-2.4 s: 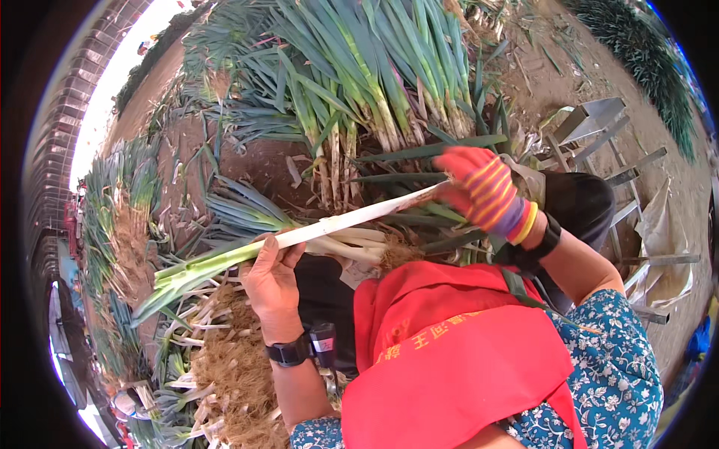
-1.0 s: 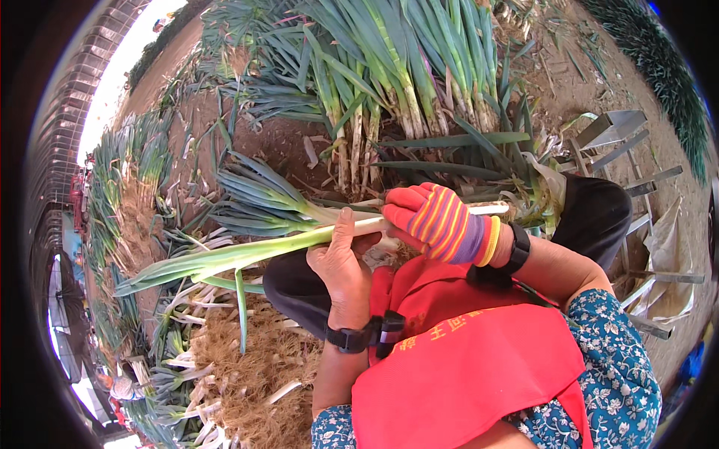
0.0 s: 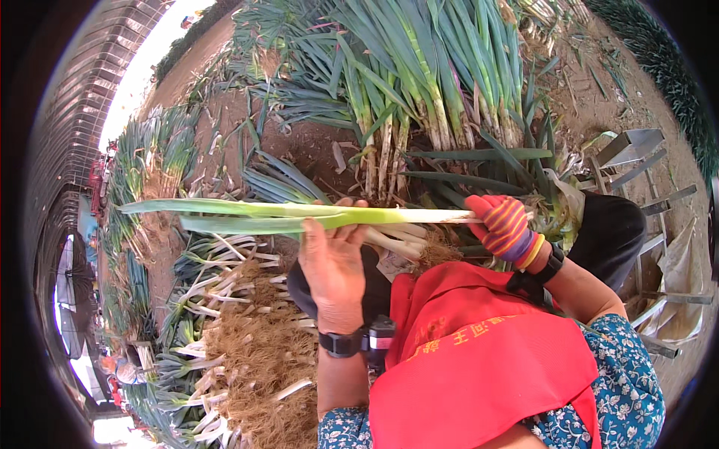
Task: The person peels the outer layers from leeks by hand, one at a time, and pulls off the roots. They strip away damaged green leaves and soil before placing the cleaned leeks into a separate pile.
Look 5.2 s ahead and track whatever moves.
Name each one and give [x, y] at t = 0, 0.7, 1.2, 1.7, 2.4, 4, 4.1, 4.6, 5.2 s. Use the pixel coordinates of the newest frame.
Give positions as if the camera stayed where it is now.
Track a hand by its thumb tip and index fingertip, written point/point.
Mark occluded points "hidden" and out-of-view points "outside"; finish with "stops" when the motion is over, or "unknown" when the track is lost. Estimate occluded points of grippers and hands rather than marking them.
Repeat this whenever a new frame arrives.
slender leek: [337, 216] [333, 214] [337, 213] [322, 220] [338, 230] [325, 231] [328, 230] [326, 222] [351, 242]
left hand: [302, 224]/[327, 203] [348, 212]/[350, 204] [337, 201]/[336, 203] [308, 217]/[316, 215] [363, 224]/[368, 220] [301, 221]/[302, 223] [301, 220]/[302, 224] [357, 220]/[357, 222] [388, 226]/[391, 219]
right hand: [472, 227]/[467, 206] [387, 229]/[373, 195] [400, 259]/[385, 239] [507, 192]/[507, 166] [455, 226]/[452, 221] [544, 190]/[547, 187] [534, 190]/[536, 175] [454, 245]/[454, 232] [424, 239]/[417, 214]

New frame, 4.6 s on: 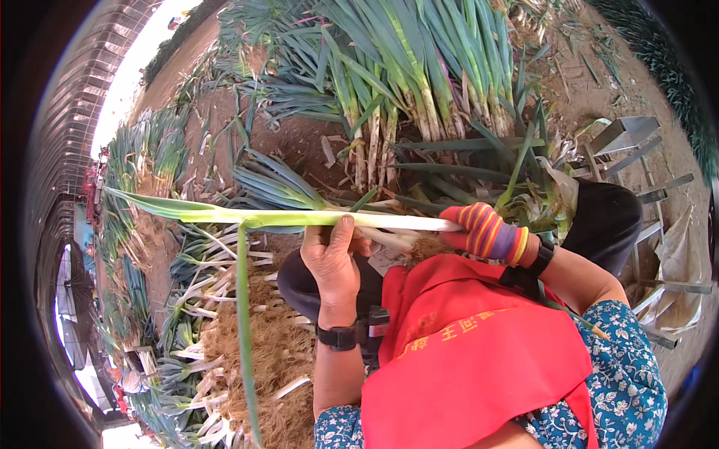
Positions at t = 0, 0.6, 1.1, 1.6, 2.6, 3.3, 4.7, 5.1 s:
slender leek: [315, 219] [339, 239] [334, 242] [324, 251] [312, 232] [332, 192] stops
thick leafy leek: hidden hidden hidden hidden hidden [421, 79] [452, 100] [376, 138]
left hand: [344, 216]/[345, 219] [376, 222]/[380, 214] [367, 225]/[368, 220] [359, 233]/[358, 226] [283, 236]/[289, 232] [311, 214]/[312, 212] [419, 141]/[426, 139] [387, 145]/[390, 138]
right hand: [446, 238]/[446, 225] [414, 234]/[406, 209] [442, 194]/[443, 182] [466, 186]/[473, 183] [483, 183]/[480, 177] [427, 129]/[438, 118] [497, 185]/[490, 172] [433, 199]/[431, 155]

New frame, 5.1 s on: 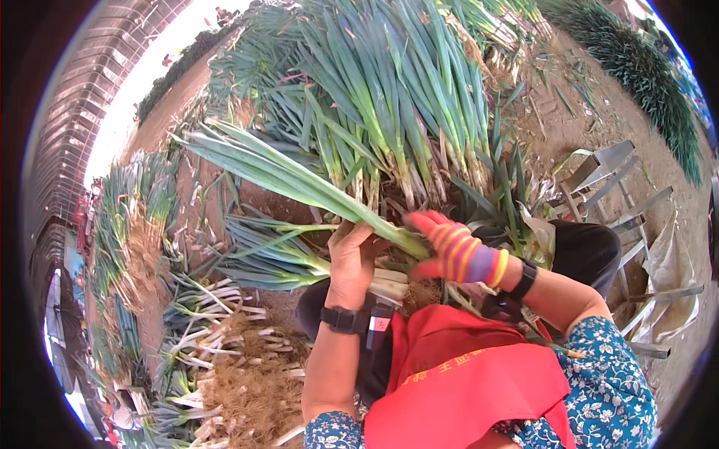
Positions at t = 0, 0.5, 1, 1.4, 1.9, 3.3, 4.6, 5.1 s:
slender leek: [303, 229] [303, 229] [303, 229] [303, 229] [303, 229] [303, 229] [303, 229] [319, 225]
thick leafy leek: [359, 213] [341, 229] [328, 235] [349, 243] [335, 244] [326, 265] [267, 300] [263, 314]
left hand: [370, 219]/[372, 212] [357, 230]/[353, 220] [329, 230]/[321, 216] [343, 231]/[349, 219] [337, 230]/[338, 237] [270, 255]/[311, 251] [235, 280]/[252, 293] [246, 292]/[254, 301]
right hand: [414, 266]/[411, 226] [377, 254]/[365, 229] [514, 270]/[507, 255] [384, 253]/[377, 224] [381, 278]/[371, 255] [447, 289]/[453, 284] [488, 258]/[489, 246] [414, 241]/[406, 224]

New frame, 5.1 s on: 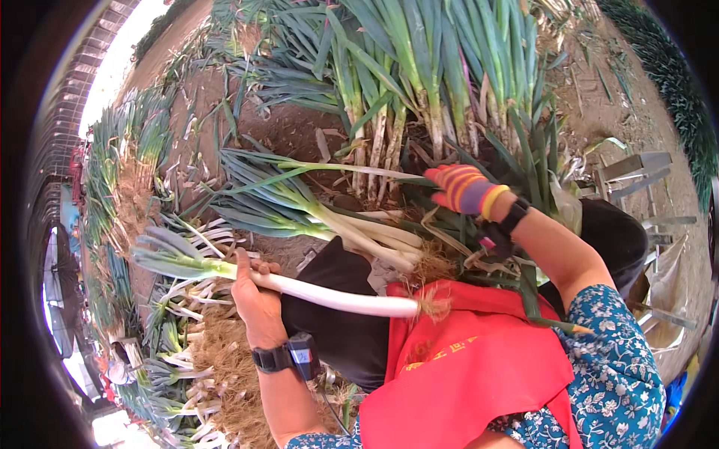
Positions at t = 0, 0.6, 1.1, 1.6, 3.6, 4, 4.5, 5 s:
slender leek: [337, 168] [342, 191] stops
thick leafy leek: [258, 277] [321, 210] hidden hidden hidden hidden hidden hidden
large leafy leek: hidden hidden [479, 99] [460, 90] [402, 337] [348, 294] [310, 302] [348, 377]
left hand: [238, 251]/[248, 260] [270, 240]/[279, 238] [368, 183]/[377, 185] [406, 182]/[410, 186] [365, 244]/[354, 216] [351, 248]/[320, 214] [281, 253]/[276, 227] [313, 262]/[304, 226]
right hand: [443, 196]/[434, 175] [409, 255]/[404, 228] [535, 283]/[534, 269] [458, 153]/[474, 150] [413, 287]/[409, 265] [509, 327]/[515, 311] [484, 262]/[497, 217] [448, 279]/[447, 264]

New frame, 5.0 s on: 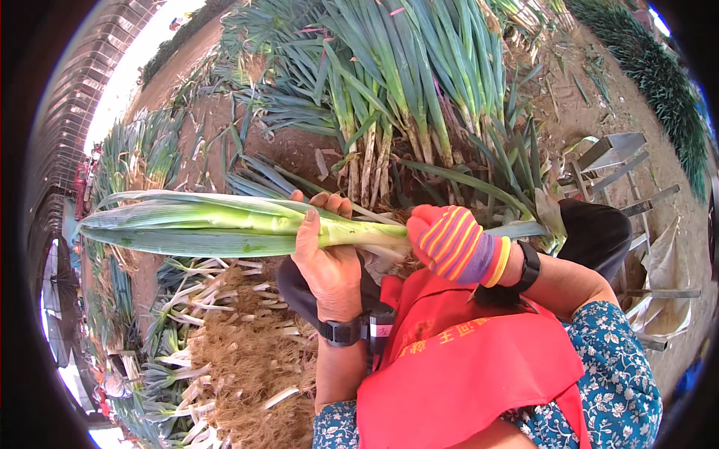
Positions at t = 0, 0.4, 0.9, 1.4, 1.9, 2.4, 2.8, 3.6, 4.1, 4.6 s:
large leafy leek: [320, 231] [330, 230] [325, 236] [299, 249] [273, 244] [295, 229] [294, 239] [314, 230] [329, 230] [297, 239]
left hand: [308, 213]/[303, 193] [324, 218]/[307, 194] [329, 227]/[306, 199] [287, 235]/[272, 205] [228, 232]/[231, 220] [309, 220]/[315, 184] [303, 220]/[306, 213] [314, 215]/[329, 205] [326, 210]/[333, 210] [237, 238]/[245, 240]
right hand: [423, 245]/[419, 229] [407, 247]/[409, 233] [404, 253]/[405, 240] [452, 204]/[457, 198] [447, 231]/[433, 183] [347, 236]/[322, 219] [377, 272]/[353, 248] [374, 241]/[366, 215] [396, 290]/[400, 285] [496, 229]/[500, 227]

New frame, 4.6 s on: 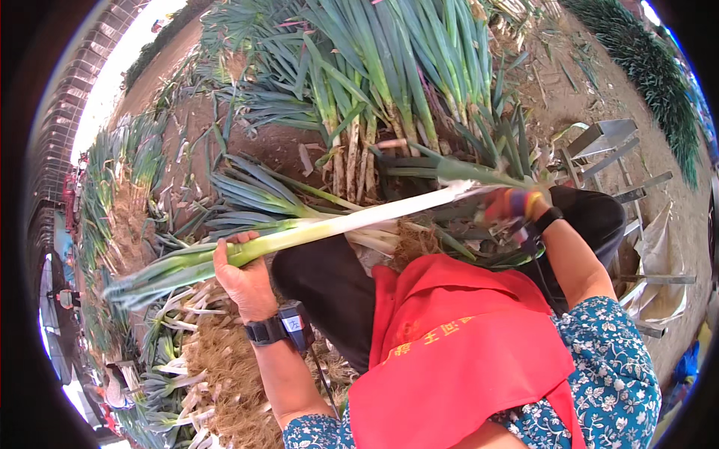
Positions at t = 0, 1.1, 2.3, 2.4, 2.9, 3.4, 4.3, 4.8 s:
large leafy leek: [281, 239] [292, 265] [260, 288] [258, 293] [257, 287] [271, 282] [307, 265] hidden
bunch of peeled leeks: [286, 208] [286, 208] [286, 208] [286, 208] [286, 208] [286, 208] [286, 208] [199, 216]
left hand: [221, 241]/[230, 242] [218, 263]/[225, 266] [237, 282]/[239, 284] [234, 284]/[237, 284] [243, 290]/[243, 288] [242, 265]/[240, 265] [310, 258]/[306, 263] [326, 239]/[324, 245]
right hand: [487, 219]/[491, 217] [496, 182]/[487, 157] [473, 222]/[472, 212] [469, 212]/[473, 206] [505, 172]/[504, 170] [385, 203]/[381, 193] [401, 111]/[399, 104] [396, 184]/[393, 169]

